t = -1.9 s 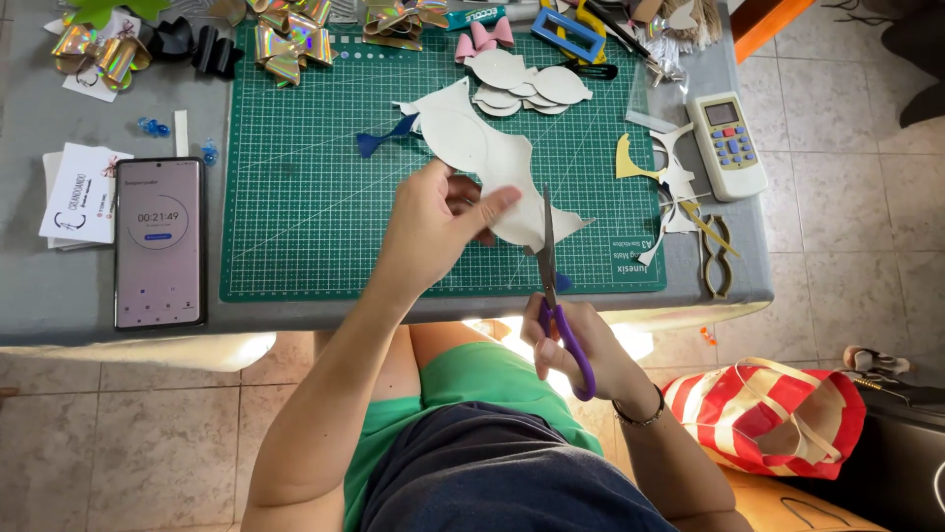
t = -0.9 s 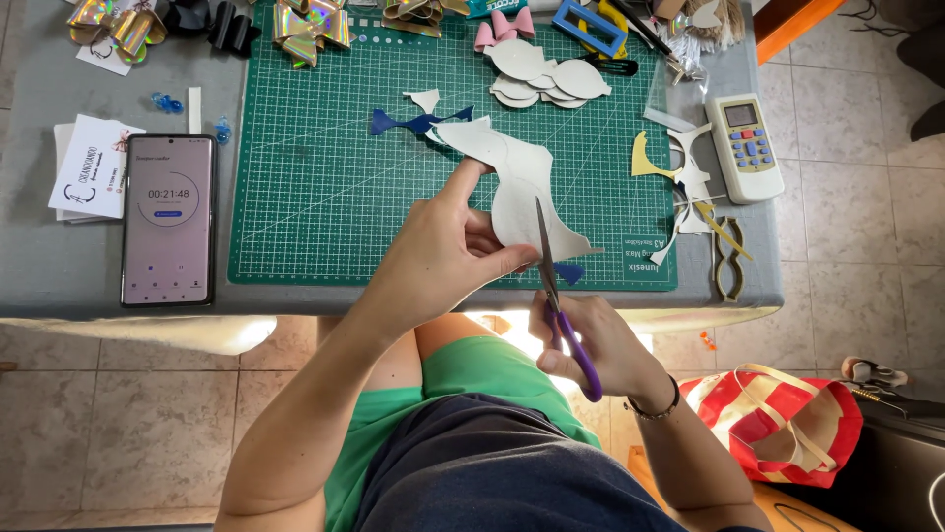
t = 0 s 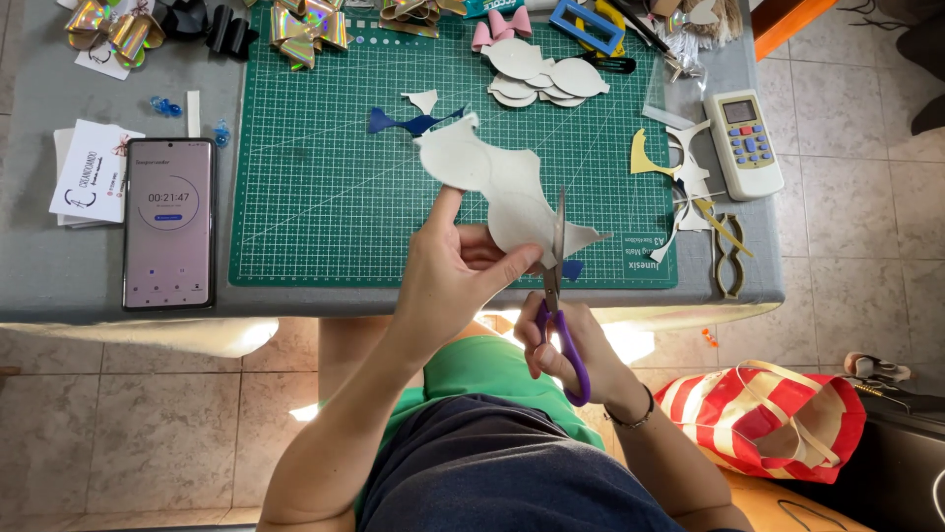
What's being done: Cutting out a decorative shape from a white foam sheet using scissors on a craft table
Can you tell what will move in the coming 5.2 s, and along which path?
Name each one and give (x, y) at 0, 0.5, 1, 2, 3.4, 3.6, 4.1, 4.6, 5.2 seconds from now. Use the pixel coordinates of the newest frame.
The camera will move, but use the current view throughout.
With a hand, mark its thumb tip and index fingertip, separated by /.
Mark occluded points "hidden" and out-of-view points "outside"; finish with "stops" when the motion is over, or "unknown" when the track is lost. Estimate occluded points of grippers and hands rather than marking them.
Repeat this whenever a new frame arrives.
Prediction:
white foam sheet: (502, 185) (495, 193) (493, 189) (515, 198) (520, 214) (523, 215) (531, 221) (543, 230) (545, 234)
left hand: (544, 255)/(484, 172) (541, 261)/(474, 188) (535, 249)/(467, 178) (544, 262)/(484, 182) (540, 274)/(500, 185) (533, 262)/(499, 177) (537, 272)/(517, 182) (544, 288)/(534, 195) (540, 291)/(541, 191)
right hand: (529, 361)/(529, 350) (532, 360)/(518, 342) (522, 356)/(525, 353) (540, 367)/(535, 346) (548, 372)/(565, 358) (551, 377)/(562, 359) (557, 378)/(573, 356) (565, 388)/(568, 349) (566, 375)/(586, 353)

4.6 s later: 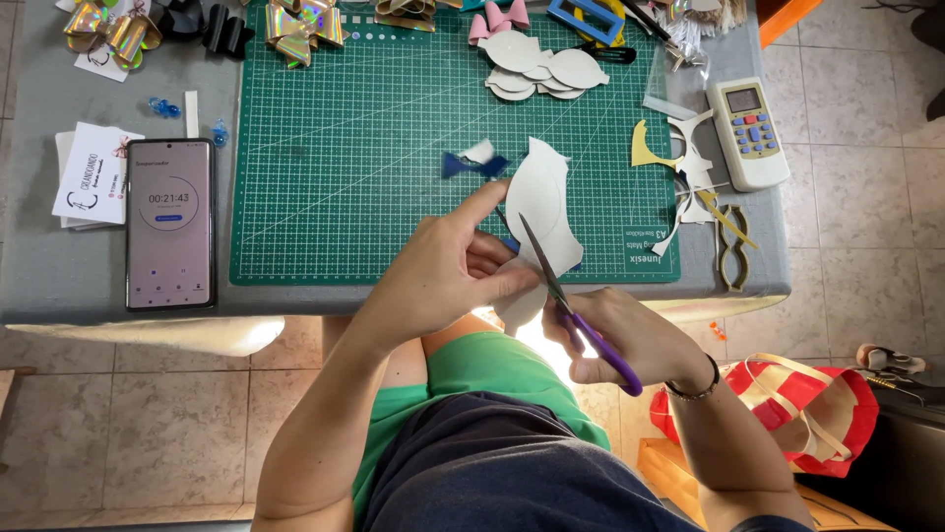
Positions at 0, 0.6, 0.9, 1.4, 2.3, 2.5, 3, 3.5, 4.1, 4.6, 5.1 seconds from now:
purple-handled scissors: (563, 303) (565, 301) (564, 302) (563, 303) (548, 330) (548, 331) (546, 331) (544, 310) (543, 315) (550, 288) (547, 284)
white foam sheet: (539, 225) (541, 229) (540, 228) (537, 233) (522, 249) stops
left hand: (540, 283)/(529, 189) (536, 287)/(536, 185) (533, 289)/(536, 188) (517, 256)/(518, 186) (528, 284)/(521, 277) (528, 284)/(522, 277) (526, 260)/(518, 264) (537, 260)/(529, 270) (530, 252)/(523, 267) (533, 256)/(522, 269) (527, 249)/(519, 264)
right hand: (562, 384)/(567, 344) (564, 371)/(586, 348) (561, 369)/(585, 350) (554, 361)/(580, 350) (520, 372)/(534, 378) (519, 374)/(535, 380) (513, 370)/(536, 378) (513, 352)/(512, 344) (508, 349)/(513, 353) (510, 343)/(521, 344) (509, 354)/(534, 379)

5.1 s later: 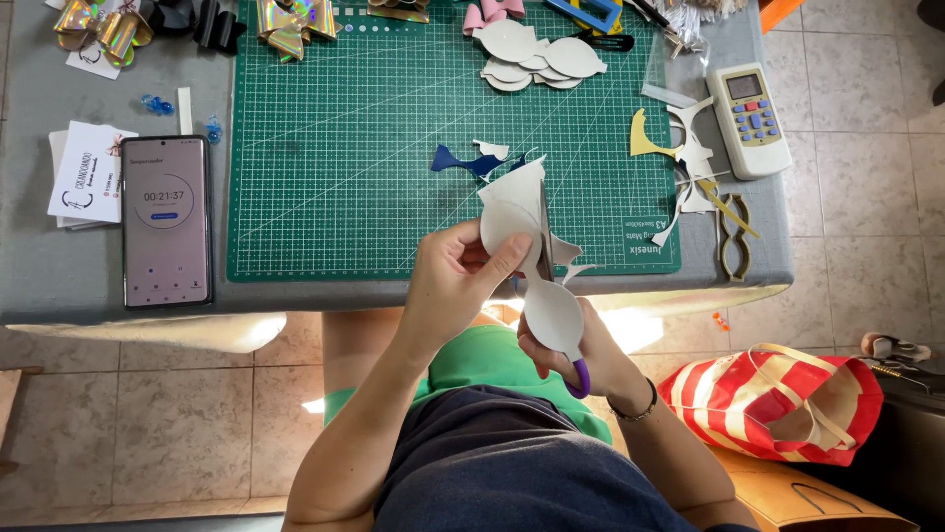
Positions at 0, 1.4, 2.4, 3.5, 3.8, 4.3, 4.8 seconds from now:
purple-handled scissors: (548, 278) (549, 292) (553, 296) (560, 297) (560, 297) (548, 302) (552, 291)
white foam sheet: (524, 244) (518, 256) (513, 266) (514, 278) (516, 280) (533, 286) (539, 277)
left hand: (526, 242)/(519, 258) (533, 257)/(525, 265) (532, 259)/(526, 265) (533, 257)/(533, 260) (530, 247)/(530, 249) (538, 247)/(541, 257) (540, 238)/(542, 253)
right hand: (510, 349)/(535, 373) (520, 350)/(536, 352) (529, 355)/(551, 354) (534, 345)/(563, 344) (538, 347)/(564, 347) (504, 344)/(515, 353) (505, 329)/(517, 347)

